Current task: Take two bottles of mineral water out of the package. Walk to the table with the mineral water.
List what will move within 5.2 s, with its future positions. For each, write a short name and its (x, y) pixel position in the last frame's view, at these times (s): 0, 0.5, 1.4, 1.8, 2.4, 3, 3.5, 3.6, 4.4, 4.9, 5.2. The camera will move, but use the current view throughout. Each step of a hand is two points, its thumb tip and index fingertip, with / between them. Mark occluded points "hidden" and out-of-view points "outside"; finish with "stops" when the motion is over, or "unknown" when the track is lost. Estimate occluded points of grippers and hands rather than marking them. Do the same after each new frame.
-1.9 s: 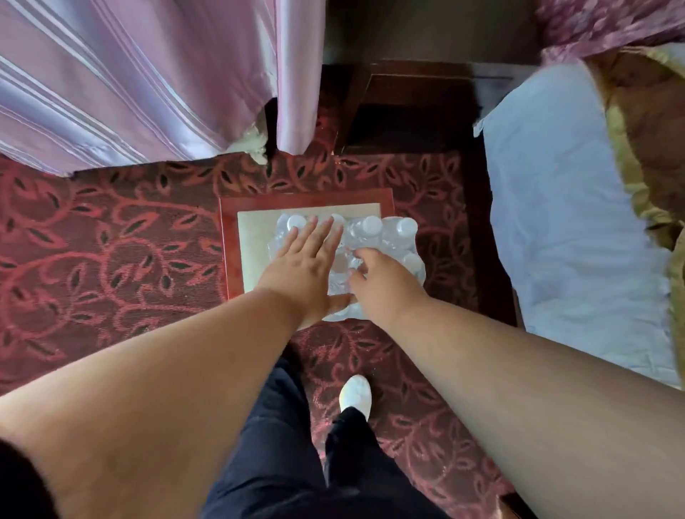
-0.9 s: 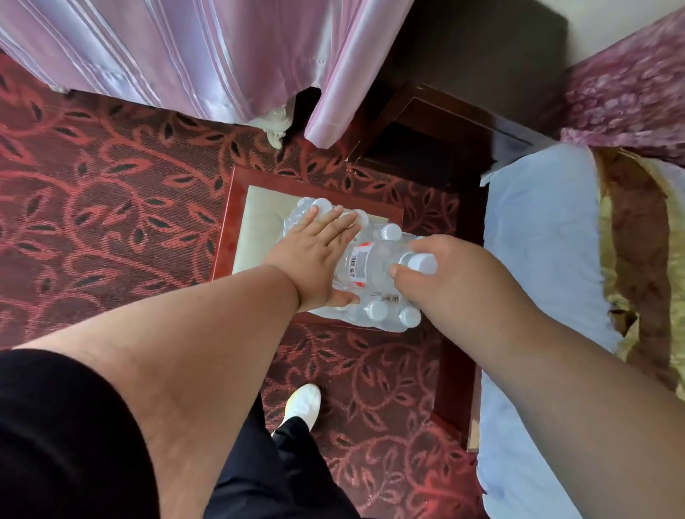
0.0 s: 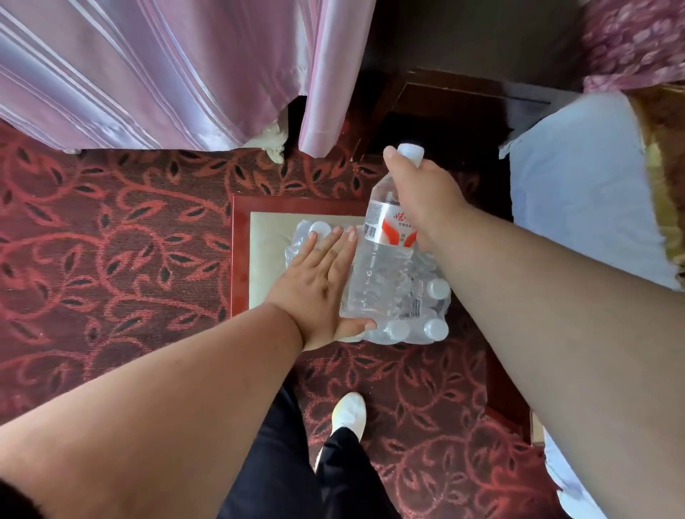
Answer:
clear water bottle with red and white label: (385, 244) (368, 273) (362, 272) (362, 272) (361, 274) (371, 277) (450, 388) hidden hidden hidden hidden
clear water bottle with red and white label: (428, 292) hidden hidden (454, 284) (405, 285) (411, 291) (505, 314) (556, 348) hidden hidden hidden
left hand: (376, 317)/(350, 226) (394, 276)/(339, 222) (387, 268)/(326, 215) (381, 266)/(324, 217) (383, 261)/(329, 217) (393, 258)/(344, 219) (583, 349)/(443, 219) unknown
right hand: (386, 149)/(380, 182) (388, 198)/(380, 216) (387, 284)/(389, 276) (490, 284)/(492, 264) (392, 187)/(398, 205) (401, 261)/(403, 273) (525, 316)/(489, 294) (638, 411)/(516, 313) unknown

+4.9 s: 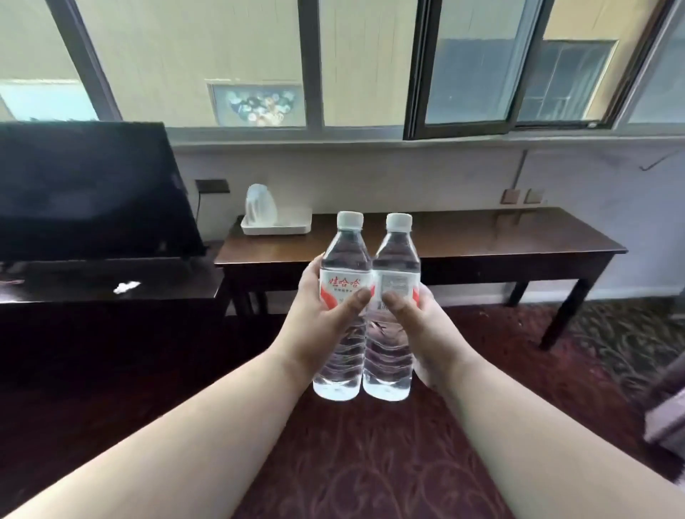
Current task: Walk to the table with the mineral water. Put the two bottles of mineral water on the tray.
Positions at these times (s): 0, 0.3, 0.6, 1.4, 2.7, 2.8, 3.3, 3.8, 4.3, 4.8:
clear water bottle with red and white label: (344, 308) (302, 261) (296, 210) (275, 193) (280, 219) (278, 211) (277, 206) (283, 184) (281, 195) (279, 185)
clear water bottle with red and white label: (393, 309) (339, 261) (324, 207) (293, 195) (298, 229) stops
left hand: (372, 290)/(342, 255) (318, 240)/(303, 226) (302, 198)/(290, 184) (278, 197)/(278, 181) (283, 221)/(278, 209) (283, 220)/(278, 208) (280, 208)/(279, 200) (282, 187)/(279, 181) (277, 192)/(274, 186) (277, 186)/(273, 178)
right hand: (374, 296)/(375, 284) (324, 248)/(325, 244) (314, 196)/(316, 194) (283, 194)/(285, 186) (280, 181)/(285, 178) (274, 195)/(277, 193) (275, 194)/(278, 193) (281, 173)/(283, 172) (280, 181)/(280, 181) (306, 191)/(302, 187)

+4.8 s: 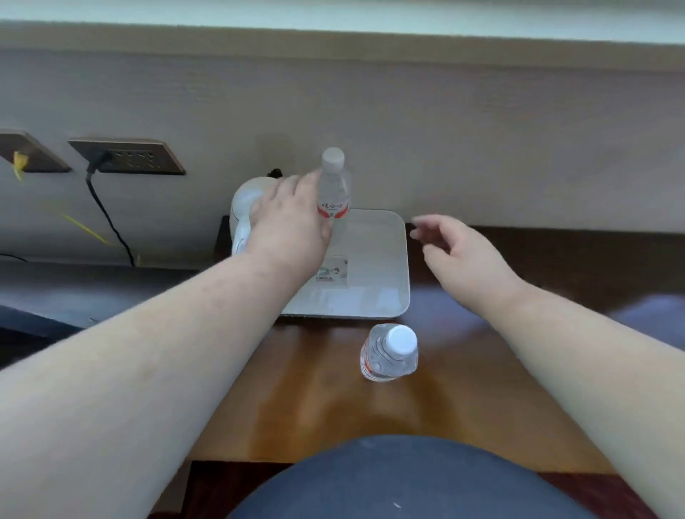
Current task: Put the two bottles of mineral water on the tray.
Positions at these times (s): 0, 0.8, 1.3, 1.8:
clear water bottle with red and white label: (389, 354) (389, 299) (371, 197) (362, 201)
left hand: (327, 216)/(314, 175) (411, 278)/(388, 265) (374, 162)/(388, 152) (363, 166)/(369, 156)
right hand: (427, 250)/(412, 220) (370, 329)/(400, 285) (366, 217)/(379, 182) (357, 213)/(371, 186)

